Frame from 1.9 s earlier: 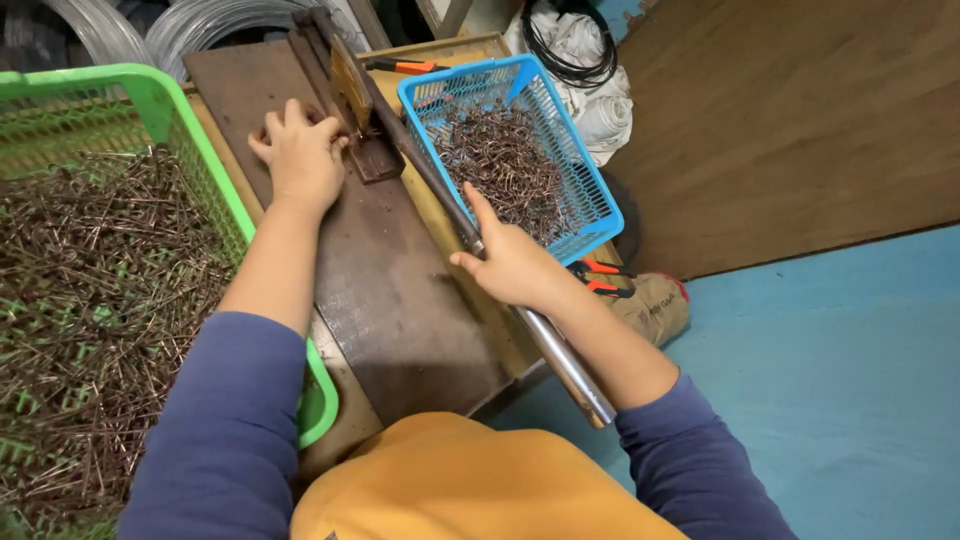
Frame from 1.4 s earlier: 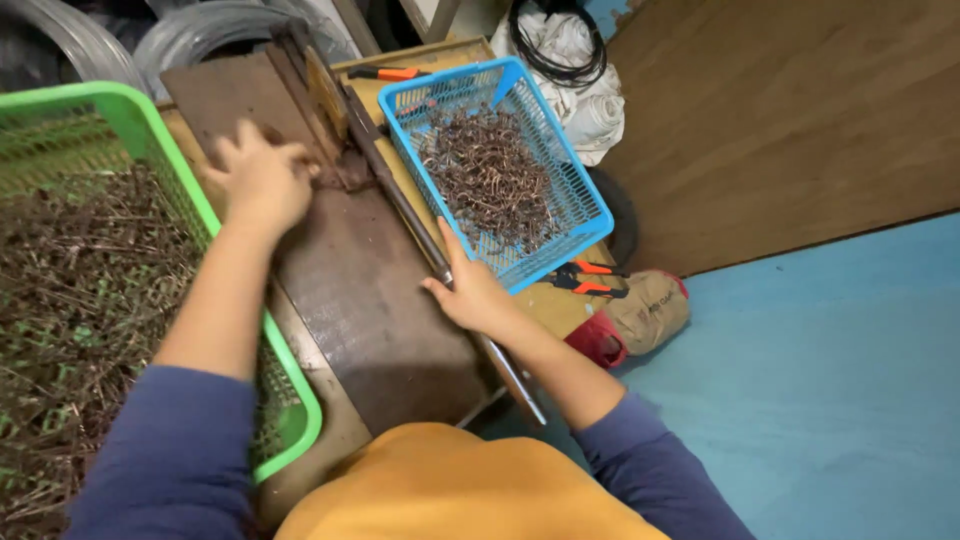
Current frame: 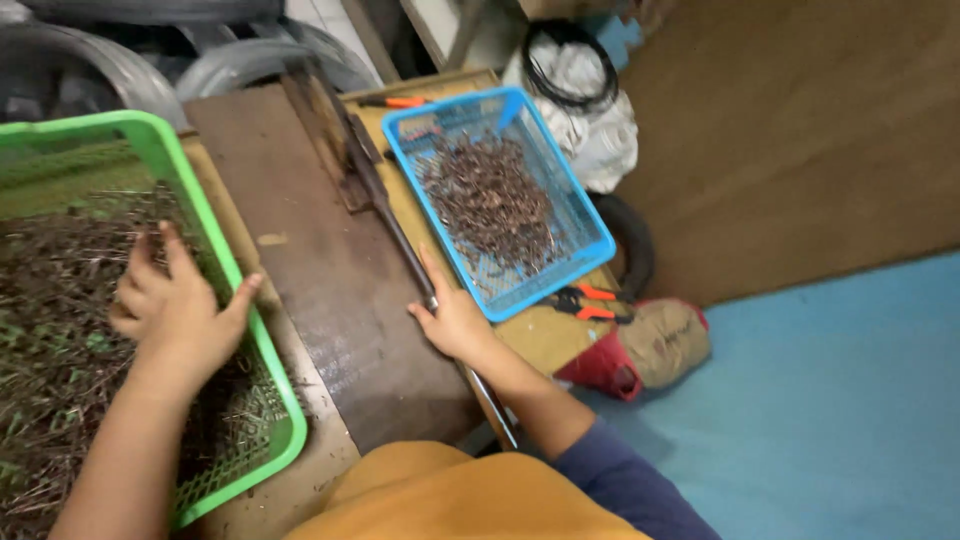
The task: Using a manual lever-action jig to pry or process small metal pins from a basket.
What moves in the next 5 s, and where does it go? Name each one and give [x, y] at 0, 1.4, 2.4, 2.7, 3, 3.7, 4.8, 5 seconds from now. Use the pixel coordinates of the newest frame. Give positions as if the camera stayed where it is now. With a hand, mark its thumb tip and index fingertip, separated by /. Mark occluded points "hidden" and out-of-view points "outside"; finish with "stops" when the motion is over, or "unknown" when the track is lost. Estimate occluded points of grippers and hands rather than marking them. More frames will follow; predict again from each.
small copper pins: hidden hidden hidden [109, 255] [128, 255] [137, 280] [226, 215] [288, 184]
left hand: [255, 280]/[165, 223] [188, 304]/[184, 283] [122, 260]/[125, 255] [134, 266]/[111, 230] [155, 266]/[142, 248] [139, 303]/[142, 293] [204, 233]/[191, 208] [274, 189]/[271, 173]
right hand: [413, 313]/[425, 249] [406, 299]/[409, 237] [410, 303]/[413, 242] [407, 300]/[411, 240] [407, 301]/[411, 241] [407, 302]/[412, 242] [417, 315]/[415, 247] [429, 311]/[421, 245]

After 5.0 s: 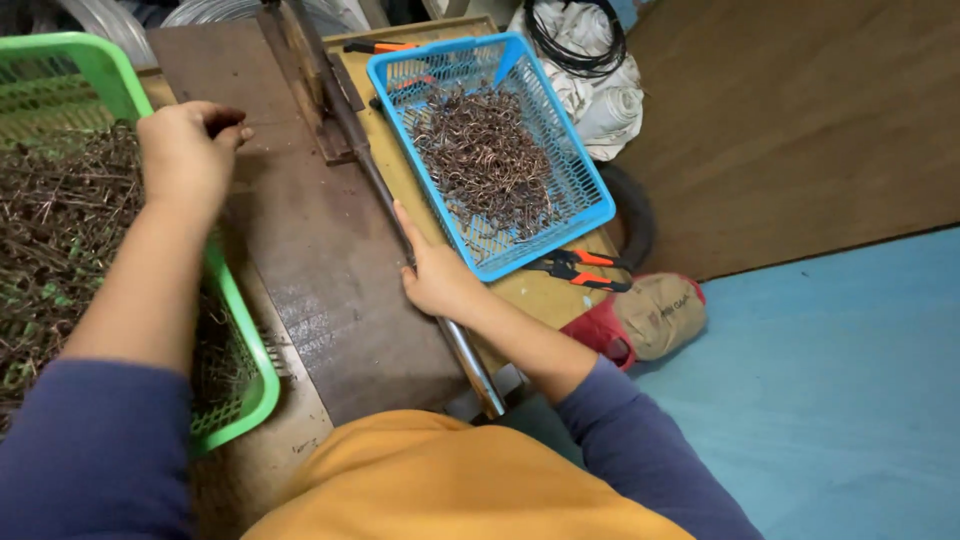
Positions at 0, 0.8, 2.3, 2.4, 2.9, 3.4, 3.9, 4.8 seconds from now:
long metal jig lever: [389, 210] [399, 185] [398, 184] [394, 186] [398, 197] [385, 187] stops
small copper pins: [252, 126] [316, 93] [328, 96] [325, 96] [306, 88] stops
left hand: [239, 134]/[235, 116] [295, 105]/[294, 98] [313, 106]/[309, 95] [311, 106]/[307, 97] [288, 68]/[277, 56] [466, 185]/[464, 142] [464, 196]/[465, 146] [459, 200]/[461, 153]
right hand: [412, 272]/[402, 201] [425, 254]/[406, 177] [412, 244]/[408, 182] [410, 244]/[406, 184] [408, 249]/[425, 196] [393, 255]/[415, 221] [398, 259]/[417, 230] [404, 262]/[412, 240]

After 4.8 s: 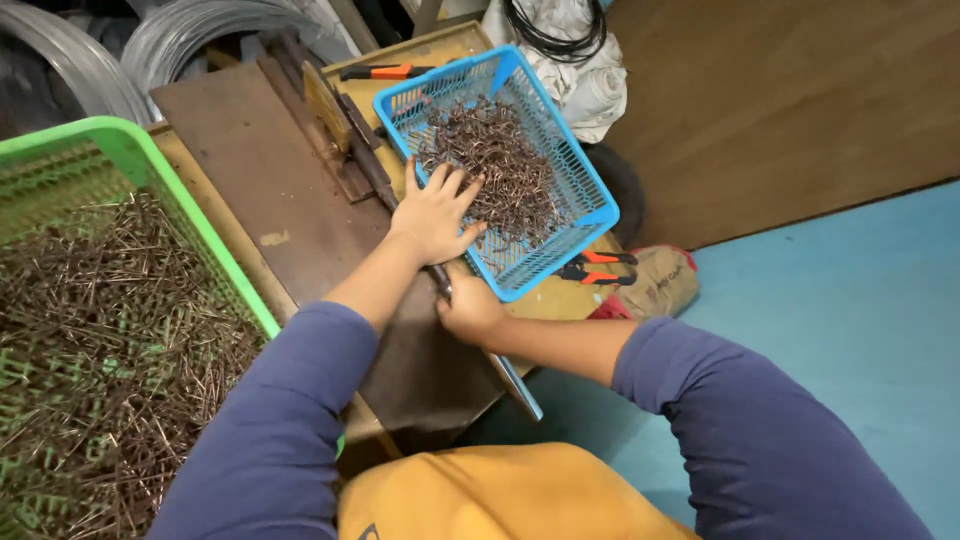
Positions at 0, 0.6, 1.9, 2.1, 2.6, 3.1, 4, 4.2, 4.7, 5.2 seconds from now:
long metal jig lever: [405, 225] [411, 230] [464, 203] [443, 217] [412, 224] [410, 223] [426, 239] [425, 234] [424, 238] [424, 242]
small copper pins: [339, 156] [339, 156] [379, 172] [349, 171] [333, 256] hidden hidden hidden hidden hidden
left hand: [483, 227]/[479, 179] [475, 211]/[469, 162] [360, 174]/[351, 170] [333, 181]/[324, 174] [321, 251]/[301, 240] [368, 219]/[275, 163] [252, 320]/[215, 297] [250, 317]/[220, 297] [233, 325]/[205, 311] [213, 334]/[208, 321]
right hand: [437, 295]/[440, 270] [443, 301]/[446, 271] [464, 242]/[452, 169] [456, 275]/[447, 207] [442, 290]/[435, 234] [442, 293]/[434, 239] [437, 295]/[438, 233] [437, 288]/[433, 227] [436, 291]/[432, 229] [439, 295]/[449, 234]

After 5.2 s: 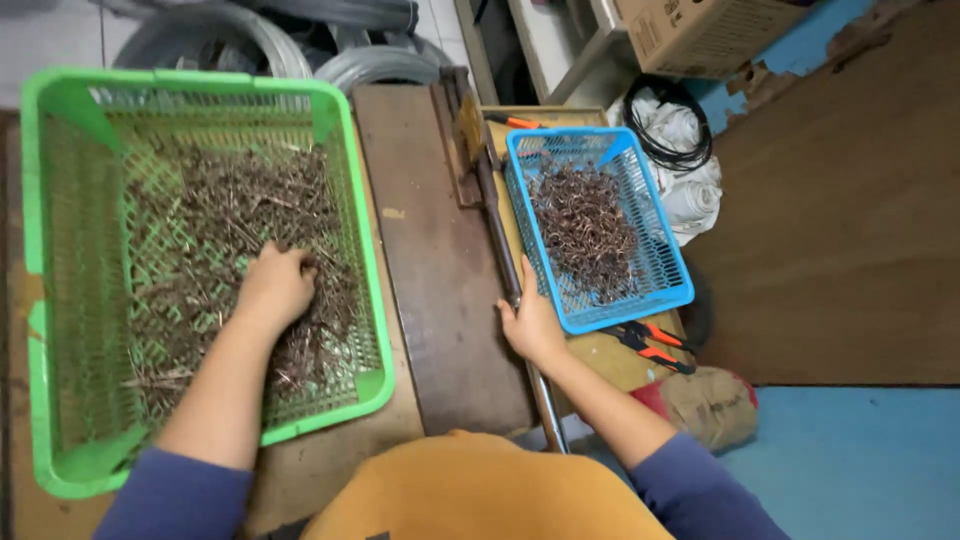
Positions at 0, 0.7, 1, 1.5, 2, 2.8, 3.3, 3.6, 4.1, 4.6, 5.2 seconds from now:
long metal jig lever: [504, 258] [505, 261] [504, 262] [503, 258] [503, 258] [541, 235] [532, 235] [521, 236] stops
small copper pins: hidden [295, 228] [290, 258] [296, 256] [315, 228] [418, 163] [452, 156] [454, 155] [453, 160] [459, 158] [461, 158]
left hand: [309, 273]/[308, 264] [292, 233]/[305, 231] [274, 225]/[299, 219] [279, 220]/[308, 204] [303, 240]/[306, 229] [406, 155]/[400, 153] [436, 150]/[427, 150] [438, 148]/[429, 148] [442, 155]/[433, 155] [451, 154]/[440, 151] [453, 159]/[448, 157]
right hand: [501, 307]/[527, 259] [499, 309]/[521, 268] [497, 309]/[518, 268] [499, 308]/[518, 269] [499, 308]/[516, 255] [540, 282]/[544, 220] [536, 295]/[544, 237] [526, 306]/[535, 251] [532, 300]/[536, 241] [523, 300]/[533, 242] [519, 301]/[528, 240]

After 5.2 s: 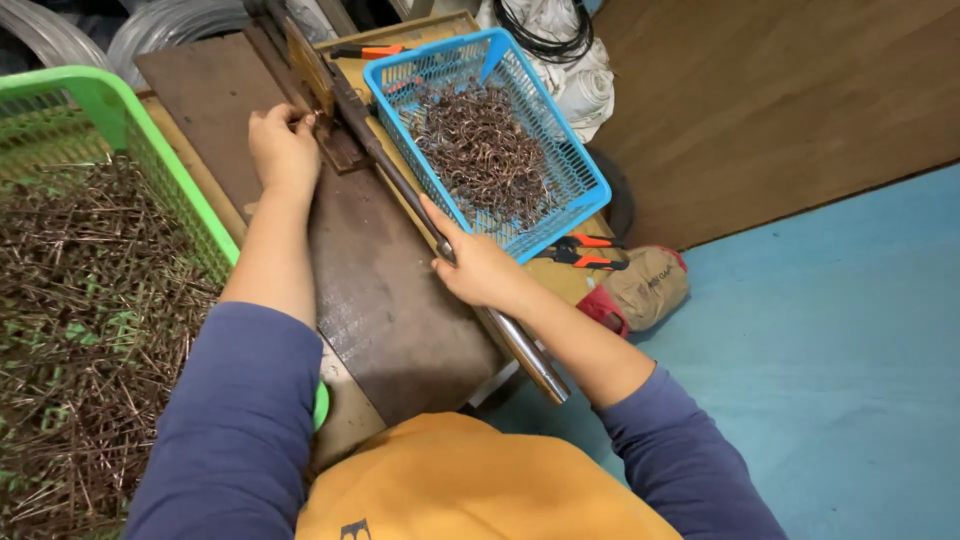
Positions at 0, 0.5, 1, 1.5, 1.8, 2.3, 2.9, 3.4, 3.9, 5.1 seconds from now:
long metal jig lever: [408, 195] [412, 200] [408, 203] [406, 210] [404, 215] [403, 215] [402, 213] [405, 210] [402, 219] [397, 213]
small copper pins: [318, 116] [319, 113] [319, 115] [330, 136] [330, 136] [330, 136] [330, 136] [317, 129] [306, 123] [286, 151]
left hand: [309, 120]/[302, 119] [306, 118]/[304, 116] [305, 120]/[304, 118] [474, 182]/[461, 143] [471, 179]/[458, 140] [470, 183]/[462, 140] [468, 180]/[457, 129] [417, 160]/[418, 130] [297, 126]/[288, 118] [260, 158]/[245, 152]
right hand: [436, 269]/[423, 198] [444, 271]/[426, 201] [443, 270]/[429, 202] [434, 275]/[439, 242] [426, 290]/[434, 243] [428, 276]/[437, 247] [434, 277]/[436, 235] [435, 274]/[434, 230] [426, 276]/[438, 217] [423, 274]/[431, 212]

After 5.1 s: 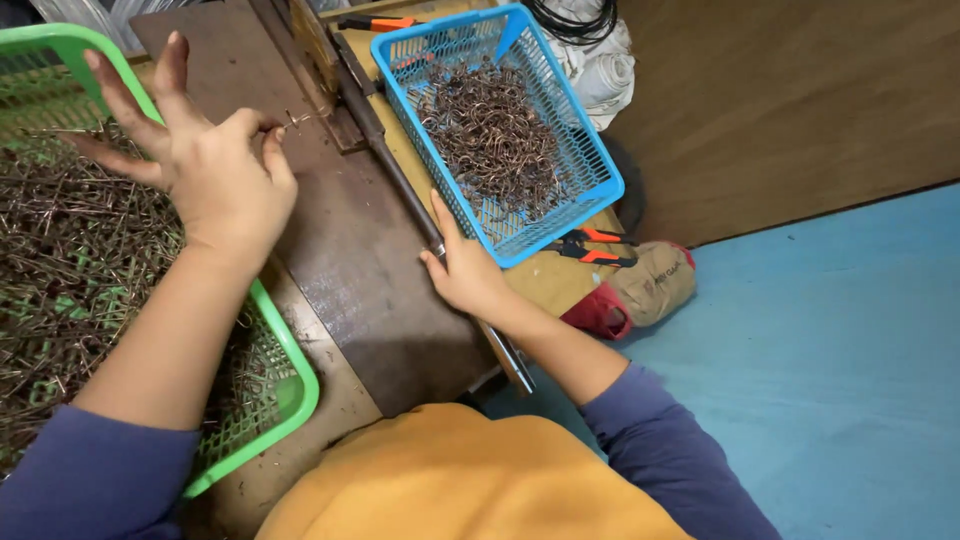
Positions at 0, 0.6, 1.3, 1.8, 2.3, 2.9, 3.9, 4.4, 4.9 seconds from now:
long metal jig lever: [406, 192] [417, 193] [422, 207] [428, 185] [430, 178] [431, 186] stops
small copper pins: [297, 120] [384, 203] hidden hidden hidden hidden hidden hidden hidden
small copper pins: hidden hidden hidden hidden [181, 243] [106, 227] [162, 222] [150, 228] [136, 233]
left hand: [270, 125]/[255, 118] [353, 200]/[339, 191] [233, 279]/[142, 217] [234, 271]/[186, 228] [179, 261]/[187, 244] [69, 215]/[102, 192] [162, 249]/[132, 217] [150, 237]/[134, 207] [139, 242]/[136, 201]

